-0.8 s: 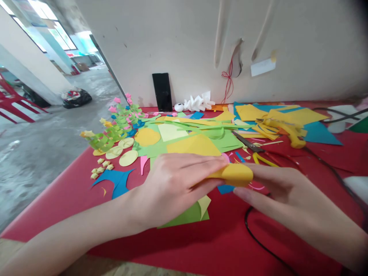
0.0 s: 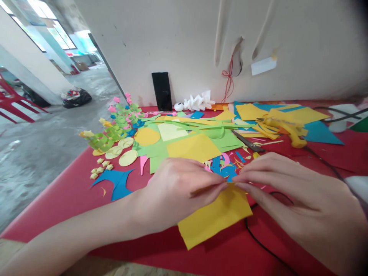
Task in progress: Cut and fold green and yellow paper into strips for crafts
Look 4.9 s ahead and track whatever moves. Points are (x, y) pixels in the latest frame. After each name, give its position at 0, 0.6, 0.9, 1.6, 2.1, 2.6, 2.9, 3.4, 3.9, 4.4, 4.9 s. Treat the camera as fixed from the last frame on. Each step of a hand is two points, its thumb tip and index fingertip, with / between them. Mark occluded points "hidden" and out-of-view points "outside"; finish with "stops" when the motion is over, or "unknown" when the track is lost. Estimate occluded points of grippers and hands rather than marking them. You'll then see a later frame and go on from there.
yellow paper sheet: (217, 215) (230, 182) (233, 199) (234, 193) (225, 167) (229, 174) (230, 199) (219, 176) (227, 191) (222, 182) (233, 173)
left hand: (225, 187)/(226, 190) (214, 173)/(215, 178) (221, 191)/(222, 195) (218, 191)/(211, 199) (211, 173)/(209, 179) (214, 173)/(225, 163) (219, 188)/(225, 190) (202, 158)/(205, 161) (224, 186)/(231, 183) (206, 171)/(213, 173) (213, 164)/(216, 155)
right hand: (245, 179)/(238, 185) (248, 161)/(242, 155) (234, 183)/(232, 187) (242, 180)/(236, 183) (258, 145)/(258, 148) (246, 169)/(240, 172) (233, 188)/(229, 190) (245, 178)/(241, 183) (242, 182)/(238, 188) (243, 186)/(239, 194) (256, 165)/(251, 170)

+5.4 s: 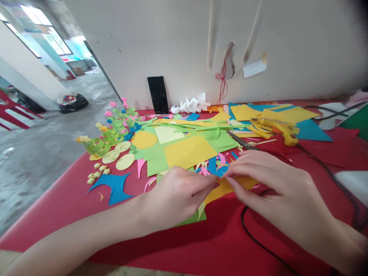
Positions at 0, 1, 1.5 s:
yellow paper sheet: (223, 189) (222, 167) (209, 162)
left hand: (213, 186)/(218, 189) (211, 179)/(219, 175) (210, 165)/(212, 179)
right hand: (234, 173)/(230, 177) (238, 154)/(233, 153) (254, 142)/(253, 124)

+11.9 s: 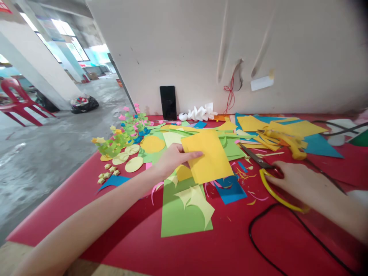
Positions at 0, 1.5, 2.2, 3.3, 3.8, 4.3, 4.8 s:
yellow paper sheet: (207, 156) (219, 177) (217, 186) (221, 209) (220, 209) (222, 202) (214, 219)
left hand: (203, 155)/(202, 155) (214, 158)/(231, 155) (236, 196)/(233, 181) (237, 192)/(232, 198) (236, 193)/(232, 199) (234, 187)/(225, 193) (231, 191)/(221, 198)
right hand: (267, 170)/(274, 172) (225, 182)/(224, 193) (234, 177)/(230, 172) (237, 192)/(233, 186) (236, 190)/(233, 186) (236, 184)/(238, 187) (229, 190)/(229, 192)

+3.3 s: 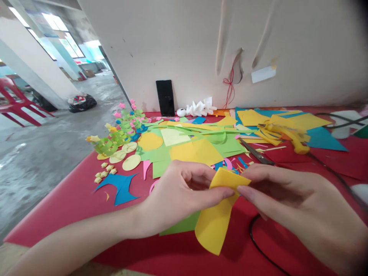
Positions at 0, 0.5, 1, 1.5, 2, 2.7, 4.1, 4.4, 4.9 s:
yellow paper sheet: (219, 209) (218, 209) (220, 202) (212, 218) (216, 251) (212, 241) (229, 187) (244, 176) (229, 176)
left hand: (236, 191)/(230, 197) (235, 192)/(231, 198) (233, 186)/(224, 191) (230, 189)/(220, 196) (241, 235)/(225, 240) (239, 220)/(220, 223) (225, 181)/(214, 194) (221, 177)/(215, 186) (200, 147)/(207, 141)
right hand: (237, 190)/(232, 184) (235, 188)/(231, 184) (235, 182)/(237, 184) (228, 188)/(228, 190) (230, 217)/(240, 235) (239, 193)/(243, 201) (239, 175)/(240, 184) (252, 161)/(257, 176) (236, 171)/(232, 177)

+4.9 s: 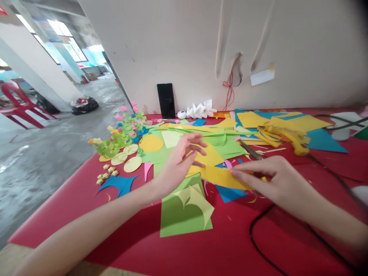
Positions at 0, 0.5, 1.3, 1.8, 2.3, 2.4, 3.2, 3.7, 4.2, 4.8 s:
yellow paper sheet: (229, 178) (223, 188) (228, 172) (228, 175) (224, 190) (225, 190) (230, 184) (231, 188) (229, 178) (224, 184)
left hand: (200, 150)/(207, 143) (221, 182)/(224, 185) (201, 158)/(203, 159) (217, 178)/(218, 181) (221, 194)/(221, 200) (220, 194)/(221, 198) (216, 190)/(220, 192) (216, 195)/(221, 198) (213, 183)/(217, 188) (212, 178)/(218, 179)
right hand: (235, 173)/(232, 179) (232, 188)/(225, 196) (258, 175)/(257, 186) (240, 172)/(234, 160) (232, 189)/(228, 189) (234, 187)/(230, 188) (247, 172)/(241, 170) (242, 181)/(237, 184) (254, 154)/(248, 151) (237, 185)/(229, 192)

